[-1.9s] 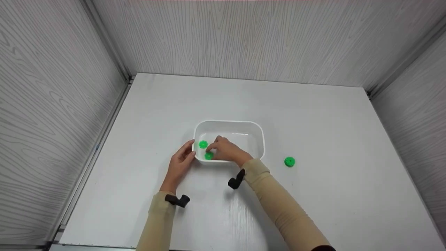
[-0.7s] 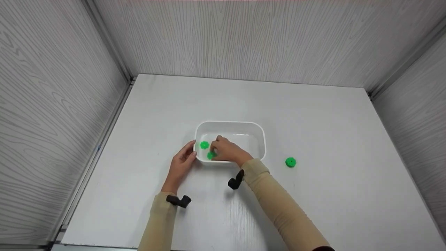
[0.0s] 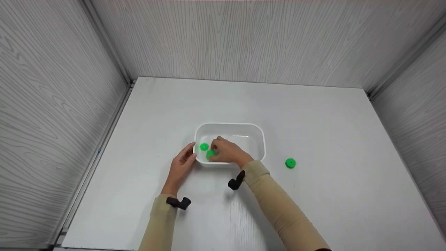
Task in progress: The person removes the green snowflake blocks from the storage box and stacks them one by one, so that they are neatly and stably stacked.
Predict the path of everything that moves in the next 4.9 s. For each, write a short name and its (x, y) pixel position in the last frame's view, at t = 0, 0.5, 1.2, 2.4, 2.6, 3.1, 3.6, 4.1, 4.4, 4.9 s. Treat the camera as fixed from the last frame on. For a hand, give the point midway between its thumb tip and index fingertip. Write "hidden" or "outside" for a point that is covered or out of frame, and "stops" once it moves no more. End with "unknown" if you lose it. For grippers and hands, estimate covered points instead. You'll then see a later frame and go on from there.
green snowflake block: (210, 154) (214, 150) (226, 145) (260, 145) (268, 145) (283, 148) (293, 154) (295, 158) (293, 161) (291, 162)
right hand: (209, 151) (213, 148) (224, 144) (257, 143) (265, 142) (279, 145) (290, 151) (292, 157) (291, 160) (290, 161)

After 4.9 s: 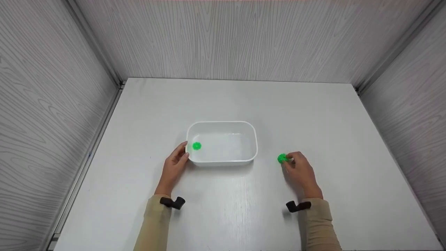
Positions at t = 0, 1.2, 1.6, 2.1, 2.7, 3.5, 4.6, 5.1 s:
right hand: (281, 157) (277, 149) (264, 144) (244, 141) (216, 140) (198, 140) (194, 145) (195, 141)

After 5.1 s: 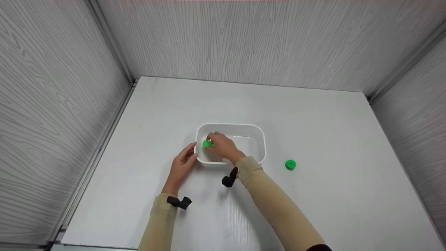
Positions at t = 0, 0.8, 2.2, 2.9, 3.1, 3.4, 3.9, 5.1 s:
green snowflake block: (207, 144) (214, 146) (247, 148) (275, 157) (285, 158) (295, 158) (294, 162) (291, 163)
right hand: (204, 141) (211, 144) (244, 145) (271, 154) (280, 155) (290, 155) (290, 158) (288, 160)

